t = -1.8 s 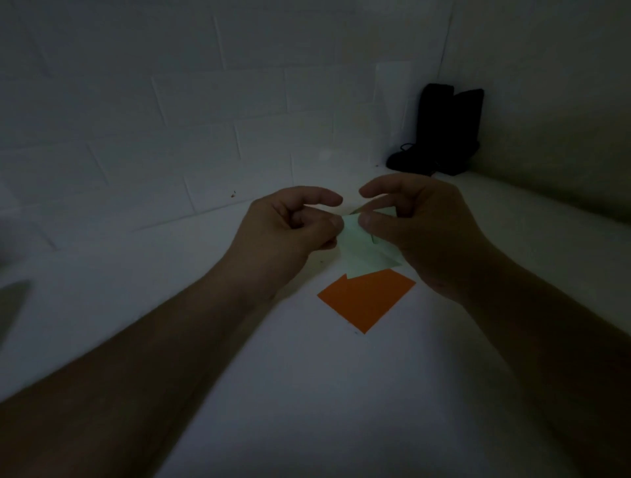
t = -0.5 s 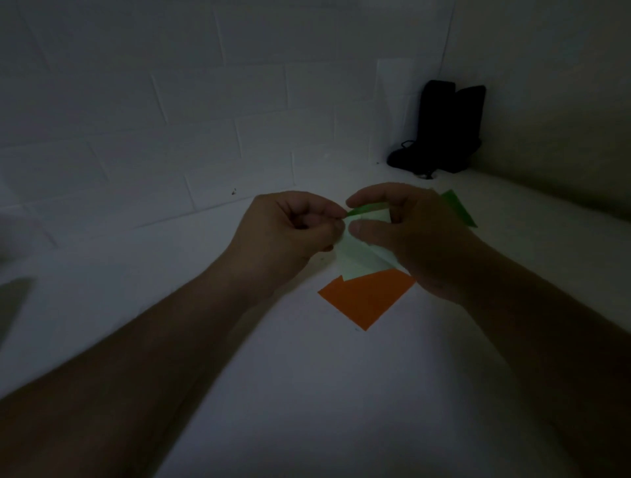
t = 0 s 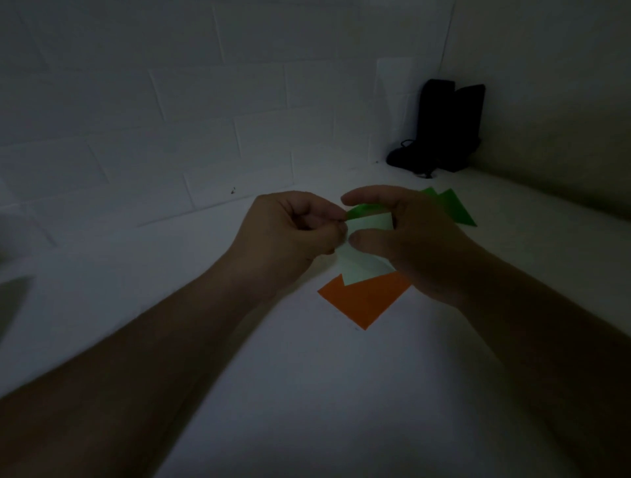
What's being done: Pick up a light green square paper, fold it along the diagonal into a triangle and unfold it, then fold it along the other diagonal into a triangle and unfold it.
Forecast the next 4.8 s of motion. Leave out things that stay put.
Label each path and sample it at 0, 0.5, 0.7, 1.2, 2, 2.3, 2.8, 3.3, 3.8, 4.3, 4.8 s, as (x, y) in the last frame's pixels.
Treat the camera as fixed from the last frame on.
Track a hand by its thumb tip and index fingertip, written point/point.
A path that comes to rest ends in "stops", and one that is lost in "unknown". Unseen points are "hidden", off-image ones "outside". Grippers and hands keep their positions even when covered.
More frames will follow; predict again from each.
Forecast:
light green paper: (365, 255) (350, 244) (348, 236) (350, 227) (355, 197) (363, 203) (365, 202) (356, 229) (351, 223) (362, 206) (365, 206)
left hand: (337, 228)/(342, 220) (328, 222)/(331, 217) (325, 219)/(328, 216) (323, 216)/(323, 201) (333, 224)/(336, 215) (335, 230)/(341, 224) (334, 229)/(335, 220) (326, 237)/(332, 228) (331, 238)/(340, 232) (338, 233)/(344, 230) (340, 236)/(348, 227)
right hand: (350, 239)/(342, 197) (353, 237)/(353, 189) (354, 234)/(355, 190) (361, 228)/(368, 179) (352, 222)/(359, 209) (356, 213)/(368, 199) (365, 206)/(371, 198) (359, 221)/(360, 199) (356, 226)/(359, 194) (348, 230)/(370, 181) (352, 237)/(364, 186)

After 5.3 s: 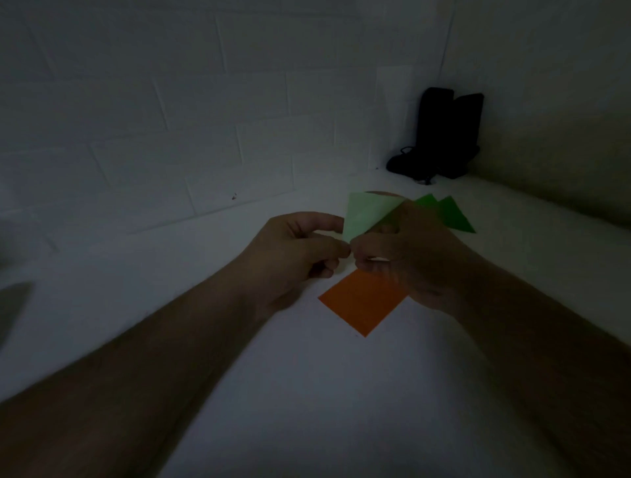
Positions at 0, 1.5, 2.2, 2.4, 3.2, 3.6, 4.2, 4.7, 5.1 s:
light green paper: (367, 211) (357, 218) (348, 219) (349, 219) (350, 229) (354, 239) (363, 266) (338, 245) (331, 227)
left hand: (339, 253)/(350, 234) (330, 250)/(347, 237) (335, 241)/(345, 234) (334, 242)/(345, 234) (331, 233)/(336, 219) (329, 215)/(333, 217) (334, 231)/(339, 237) (315, 212)/(305, 230) (303, 205)/(290, 223)
right hand: (355, 253)/(352, 226) (352, 240)/(371, 184) (355, 235)/(373, 178) (363, 230)/(375, 177) (348, 234)/(344, 224) (356, 228)/(360, 234) (349, 236)/(346, 239) (355, 235)/(356, 246) (368, 226)/(371, 240)

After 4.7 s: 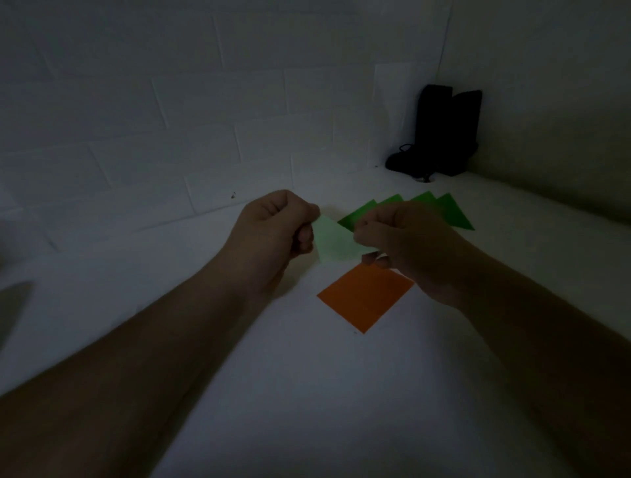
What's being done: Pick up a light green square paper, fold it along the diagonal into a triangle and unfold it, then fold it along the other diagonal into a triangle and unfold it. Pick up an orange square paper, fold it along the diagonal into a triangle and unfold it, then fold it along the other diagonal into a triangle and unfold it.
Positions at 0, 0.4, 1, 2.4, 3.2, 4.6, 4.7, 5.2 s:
light green paper: (336, 242) (329, 225) (344, 208) (332, 210) (328, 235) (471, 237) stops
left hand: (313, 211)/(303, 229) (301, 204)/(289, 222) (302, 222)/(312, 215) (310, 219)/(312, 216) (318, 226)/(309, 207) (388, 306)/(361, 250) (387, 316)/(367, 256) (368, 307)/(367, 224)
right hand: (353, 233)/(354, 244) (367, 224)/(370, 238) (370, 210)/(368, 225) (335, 223)/(341, 226) (342, 241)/(342, 231) (527, 226)/(516, 215) (513, 215)/(502, 206) (359, 243)/(397, 261)

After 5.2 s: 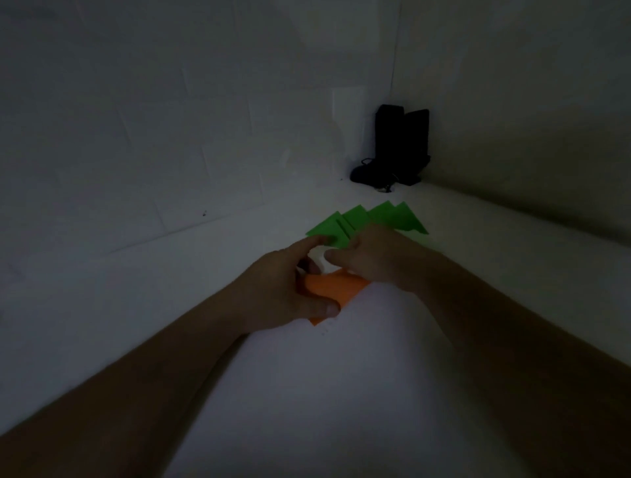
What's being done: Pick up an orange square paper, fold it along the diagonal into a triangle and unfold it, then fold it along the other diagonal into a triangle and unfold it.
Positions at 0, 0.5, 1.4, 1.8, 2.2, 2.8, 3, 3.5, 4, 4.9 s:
orange paper: (333, 290) (316, 253) (291, 224) (296, 250) (298, 267) (308, 267) (311, 271) (303, 262) (302, 271) (301, 275)
left hand: (334, 310)/(330, 234) (319, 275)/(311, 220) (304, 249)/(309, 245) (294, 249)/(289, 216) (303, 262)/(310, 234) (300, 237)/(316, 236) (310, 248)/(316, 237) (297, 239)/(305, 234) (299, 246)/(308, 243) (305, 262)/(307, 247)
right hand: (324, 252)/(358, 267) (327, 246)/(328, 219) (312, 250)/(308, 234) (312, 276)/(307, 260) (317, 271)/(316, 261) (318, 255)/(323, 231) (320, 258)/(326, 237) (330, 247)/(333, 241) (335, 254)/(341, 248) (340, 257)/(342, 253)

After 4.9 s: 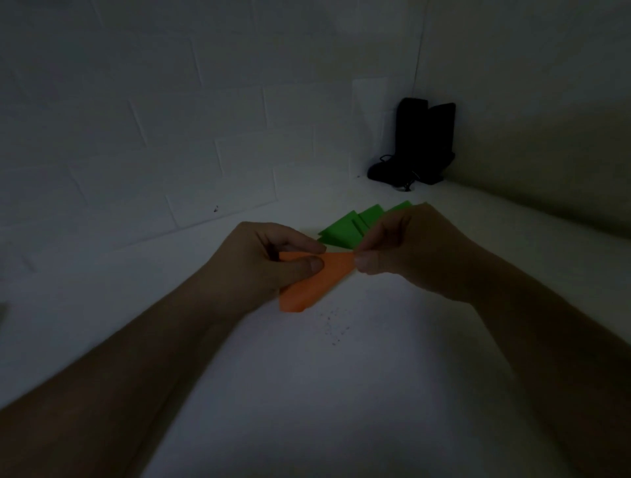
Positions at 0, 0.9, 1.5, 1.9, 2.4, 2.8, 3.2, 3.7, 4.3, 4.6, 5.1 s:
orange paper: (313, 280) (316, 278) (315, 275) (315, 272) (317, 269) (316, 263) (317, 260) (319, 253) (317, 250) (321, 255) (317, 237)
left hand: (317, 266)/(320, 249) (314, 265)/(320, 246) (314, 261)/(317, 242) (317, 261)/(317, 241) (318, 254)/(318, 237) (316, 251)/(313, 234) (318, 243)/(316, 214) (315, 236)/(309, 203) (312, 233)/(301, 198) (317, 236)/(308, 200) (329, 271)/(311, 196)
right hand: (355, 261)/(358, 257) (348, 255)/(346, 218) (345, 243)/(345, 216) (362, 244)/(359, 210) (340, 254)/(348, 206) (333, 259)/(341, 210) (328, 261)/(339, 211) (323, 268)/(331, 213) (322, 276)/(329, 213) (334, 261)/(342, 210) (333, 254)/(349, 199)

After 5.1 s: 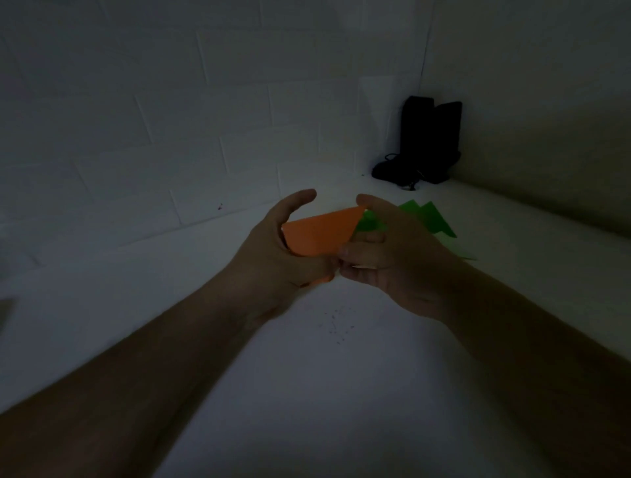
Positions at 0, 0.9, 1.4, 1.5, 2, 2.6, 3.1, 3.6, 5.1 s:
orange paper: (321, 236) (324, 246) (325, 243) (325, 244) (321, 245) (328, 213) (343, 241) (339, 215) (343, 209)
left hand: (334, 269)/(316, 194) (333, 280)/(331, 206) (337, 274)/(330, 203) (335, 272)/(332, 208) (331, 270)/(328, 210) (326, 243)/(308, 200) (310, 251)/(314, 224) (312, 231)/(318, 228) (314, 221)/(313, 229)
right hand: (338, 252)/(354, 197) (356, 239)/(365, 199) (365, 232)/(378, 189) (367, 232)/(377, 183) (348, 237)/(354, 205) (349, 230)/(363, 184) (348, 235)/(351, 217) (356, 218)/(359, 215) (352, 214)/(362, 225)

